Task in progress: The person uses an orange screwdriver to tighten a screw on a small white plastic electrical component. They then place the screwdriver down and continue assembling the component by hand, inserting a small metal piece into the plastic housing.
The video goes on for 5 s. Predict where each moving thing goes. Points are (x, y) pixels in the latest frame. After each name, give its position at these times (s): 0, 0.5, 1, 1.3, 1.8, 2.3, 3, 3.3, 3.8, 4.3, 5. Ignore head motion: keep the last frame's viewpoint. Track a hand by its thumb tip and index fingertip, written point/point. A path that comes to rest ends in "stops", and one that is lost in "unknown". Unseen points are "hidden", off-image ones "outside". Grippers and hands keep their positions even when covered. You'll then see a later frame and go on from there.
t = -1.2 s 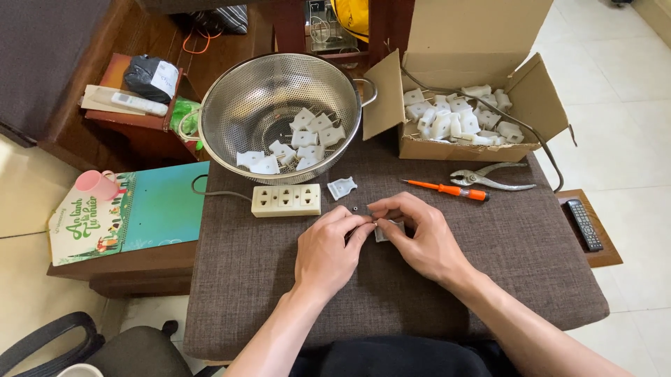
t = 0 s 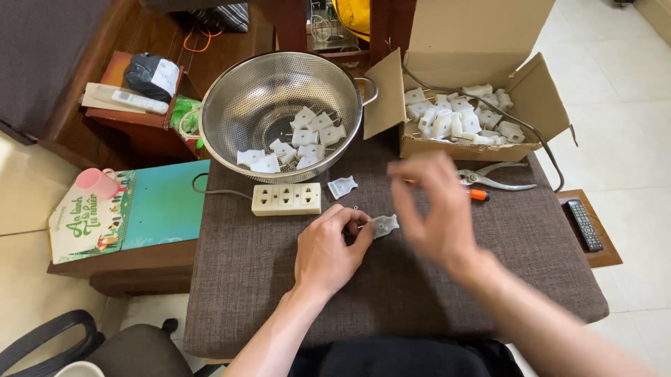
white plastic plug housing half: (385, 225) (385, 225) (385, 225) (385, 225) (385, 225) (385, 225) (376, 218) (370, 223) (368, 226) (369, 235) (370, 229)
small metal plug pin: (362, 226) (360, 228) (360, 229) (359, 229) (359, 228) (358, 225) (350, 216) (353, 213) (355, 210) (359, 213) (364, 216)
left hand: (371, 227)/(368, 225) (367, 230)/(363, 230) (367, 230)/(363, 232) (367, 230)/(362, 232) (366, 230)/(362, 232) (365, 227)/(363, 229) (360, 219)/(360, 214) (361, 215)/(360, 211) (362, 213)/(364, 205) (359, 217)/(373, 196) (363, 223)/(365, 214)

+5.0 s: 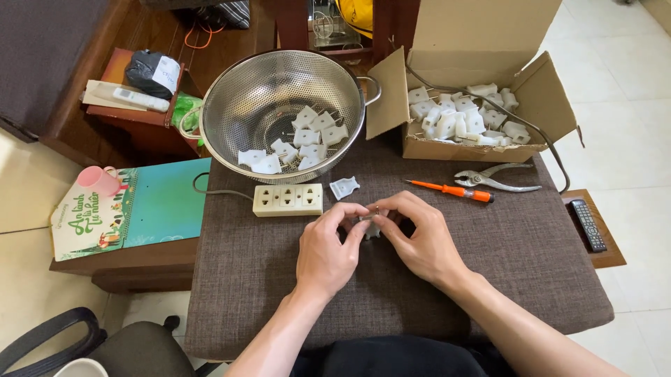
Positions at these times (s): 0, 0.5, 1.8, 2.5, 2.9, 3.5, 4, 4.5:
white plastic plug housing half: (372, 229) (372, 228) (379, 217) (377, 222) (376, 228) (375, 231) (371, 234) (372, 237)
small metal plug pin: (366, 217) (368, 216) (351, 214) (361, 213) (368, 213) stops
right hand: (376, 216)/(370, 209) (379, 217)/(375, 212) (387, 209)/(388, 206) (383, 212)/(383, 210) (379, 214)/(380, 214) (381, 214)/(380, 216) (378, 220)/(374, 215) (375, 222)/(373, 218)

